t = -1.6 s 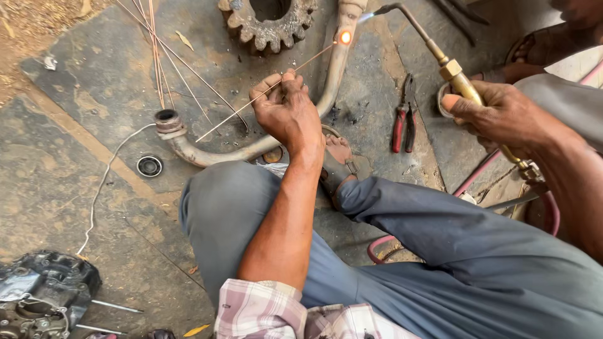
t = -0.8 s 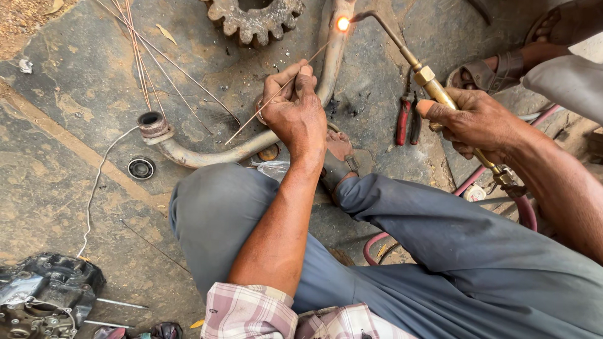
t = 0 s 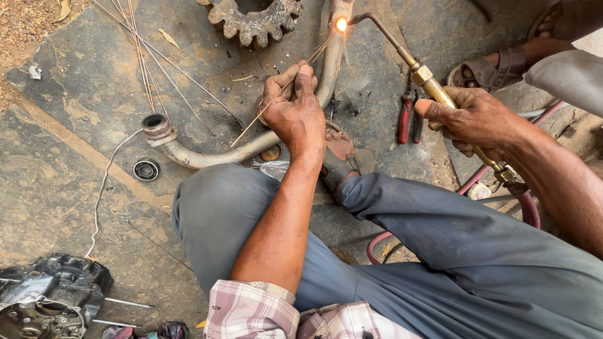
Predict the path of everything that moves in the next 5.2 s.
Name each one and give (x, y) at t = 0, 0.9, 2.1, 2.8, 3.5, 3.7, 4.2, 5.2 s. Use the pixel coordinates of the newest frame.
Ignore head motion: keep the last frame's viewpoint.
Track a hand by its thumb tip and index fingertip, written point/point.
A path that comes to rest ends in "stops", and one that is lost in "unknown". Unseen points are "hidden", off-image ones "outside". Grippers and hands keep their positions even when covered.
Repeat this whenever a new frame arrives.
brass gas welding torch: (422, 75) outside (400, 112) (392, 144) (385, 159) (382, 162) (378, 168) (371, 175)
thin copper filler rod: (283, 89) outside (289, 121) (299, 151) (299, 164) (298, 166) (298, 172) (295, 177)
left hand: (305, 68)/(300, 68) outside (307, 105)/(304, 105) (314, 137)/(312, 137) (313, 153)/(310, 151) (312, 155)/(309, 154) (311, 161)/(309, 161) (304, 168)/(300, 166)
right hand: (426, 105)/(425, 116) outside/(414, 24) (399, 138)/(402, 145) (392, 167)/(393, 168) (385, 180)/(389, 183) (383, 183)/(384, 183) (377, 187)/(379, 185) (369, 193)/(374, 196)

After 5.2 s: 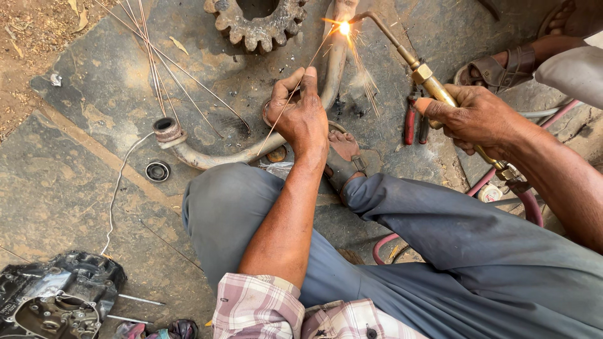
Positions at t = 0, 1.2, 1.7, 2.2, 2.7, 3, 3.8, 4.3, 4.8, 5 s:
brass gas welding torch: (422, 73) (405, 99) (403, 104) (399, 110) (398, 111) (397, 112) (397, 116) stops
thin copper filler rod: (297, 89) (293, 112) (293, 117) (293, 120) (295, 121) (295, 121) (296, 123) (296, 125) (281, 128) (274, 127)
left hand: (311, 70)/(305, 70) (311, 94)/(304, 94) (311, 99)/(305, 97) (311, 104)/(304, 101) (312, 106)/(302, 103) (311, 107)/(302, 104) (312, 111)/(303, 107) (311, 112)/(304, 109) (298, 115)/(292, 113) (291, 115)/(284, 115)
right hand: (421, 103)/(426, 115) (403, 125)/(414, 135) (399, 129)/(409, 139) (396, 135)/(406, 146) (396, 136)/(406, 147) (395, 138)/(404, 148) (396, 142)/(401, 147) stops

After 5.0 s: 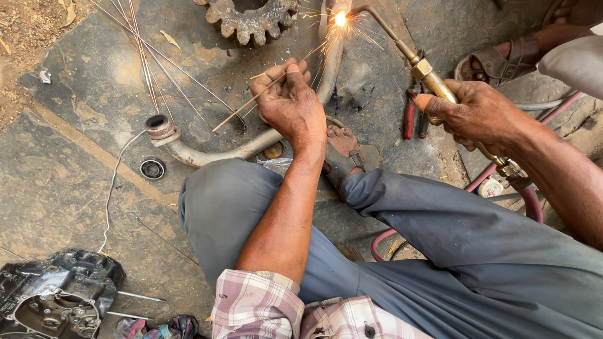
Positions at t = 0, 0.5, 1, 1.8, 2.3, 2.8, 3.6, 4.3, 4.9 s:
brass gas welding torch: (421, 70) (419, 70) (422, 69) (482, 36) (436, 122) (435, 141) (398, 147) (389, 139) (393, 153)
thin copper filler rod: (272, 84) (269, 82) (271, 80) (263, 82) (206, 111) (164, 133) (227, 118) (285, 105) (296, 107)
bent metal exhaust pipe: (323, 95) (323, 95) (323, 95) (323, 95) (323, 95) (335, 116) (338, 123) (345, 131) (345, 131)
left hand: (292, 68)/(284, 68) (285, 65)/(279, 63) (285, 66)/(279, 64) (282, 63)/(276, 62) (72, 128)/(78, 116) (199, 132)/(185, 138) (208, 136)/(194, 136) (309, 98)/(303, 89) (307, 105)/(301, 99)
right hand: (421, 101)/(424, 111) (417, 101)/(428, 115) (420, 100)/(427, 112) (463, 78)/(457, 86) (422, 143)/(418, 149) (425, 161)/(422, 168) (392, 175)/(396, 180) (386, 161)/(391, 164) (391, 174)/(393, 174)

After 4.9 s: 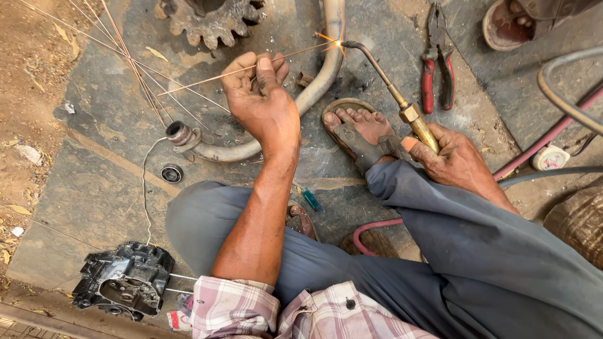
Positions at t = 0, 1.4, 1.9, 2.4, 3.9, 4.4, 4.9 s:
brass gas welding torch: (409, 114) (408, 120) (407, 120) (407, 122) (407, 127) stops
thin copper filler rod: (248, 68) (248, 77) (244, 76) (245, 79) (253, 86) stops
left hand: (263, 61)/(252, 55) (260, 72)/(248, 61) (261, 71)/(250, 64) (262, 75)/(251, 65) (268, 81)/(259, 73) stops
right hand: (405, 145)/(412, 144) (404, 150)/(413, 149) (402, 150)/(413, 152) (402, 151)/(413, 157) (401, 156)/(412, 160) stops

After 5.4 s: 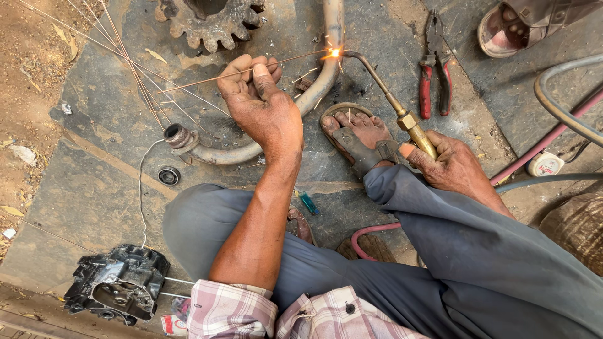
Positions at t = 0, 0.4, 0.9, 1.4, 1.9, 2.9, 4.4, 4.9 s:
thin copper filler rod: (242, 71) (244, 72) (250, 74) (254, 76) (259, 76) (267, 80) (281, 84) (281, 85)
left hand: (260, 66)/(250, 58) (263, 65)/(254, 61) (265, 71)/(255, 61) (271, 71)/(262, 61) (276, 72)/(269, 63) (284, 76)/(278, 68) (298, 80)/(290, 72) (296, 81)/(288, 73)
right hand: (402, 151)/(408, 146) (403, 151)/(411, 149) (404, 151)/(410, 148) (405, 151)/(410, 146) (407, 154)/(411, 150) (408, 155)/(415, 158) (412, 155)/(418, 154) (407, 163)/(411, 156)

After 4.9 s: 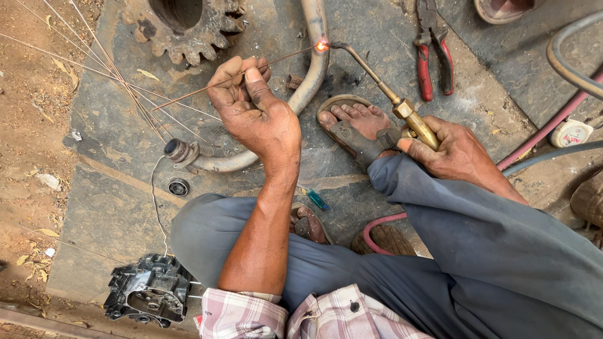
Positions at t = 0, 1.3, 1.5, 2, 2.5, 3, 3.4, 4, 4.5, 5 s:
brass gas welding torch: (402, 109) (401, 108) (402, 109) (398, 109) (392, 108) (391, 107) (389, 104) (384, 105) stops
thin copper filler rod: (236, 77) (227, 74) (226, 73) (222, 76) (208, 71) (208, 68) (243, 53) (292, 83) (290, 77) (290, 78)
left hand: (252, 70)/(240, 62) (244, 67)/(234, 60) (246, 66)/(235, 61) (239, 70)/(228, 61) (228, 66)/(220, 57) (227, 61)/(221, 51) (246, 61)/(240, 45) (299, 94)/(297, 44) (312, 87)/(296, 42) (302, 75)/(296, 45)
right hand: (400, 146)/(406, 137) (402, 140)/(407, 135) (402, 142)/(407, 134) (398, 143)/(402, 136) (392, 140)/(405, 146) (391, 140)/(404, 147) (388, 137)/(401, 143) (384, 137)/(394, 141) stops

